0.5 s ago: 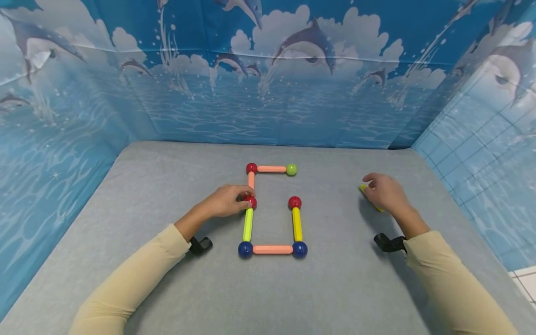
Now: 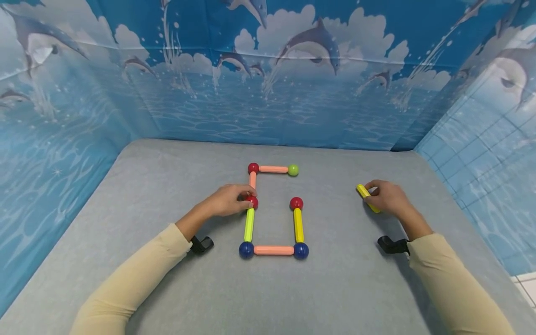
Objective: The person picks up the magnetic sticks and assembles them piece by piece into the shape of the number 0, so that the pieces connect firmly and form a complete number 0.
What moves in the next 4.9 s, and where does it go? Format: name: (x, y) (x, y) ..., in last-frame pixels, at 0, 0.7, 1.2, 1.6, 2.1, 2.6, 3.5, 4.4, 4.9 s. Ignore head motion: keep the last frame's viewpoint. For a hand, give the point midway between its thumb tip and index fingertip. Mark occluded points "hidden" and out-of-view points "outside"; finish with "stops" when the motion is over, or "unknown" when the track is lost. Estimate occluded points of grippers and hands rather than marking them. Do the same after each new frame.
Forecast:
yellow magnetic stick: (368, 198) (354, 193) (340, 189) (322, 183) (308, 176) (302, 176) (296, 183) stops
right hand: (374, 194) (359, 184) (346, 180) (330, 174) (317, 167) (311, 167) (304, 175) stops

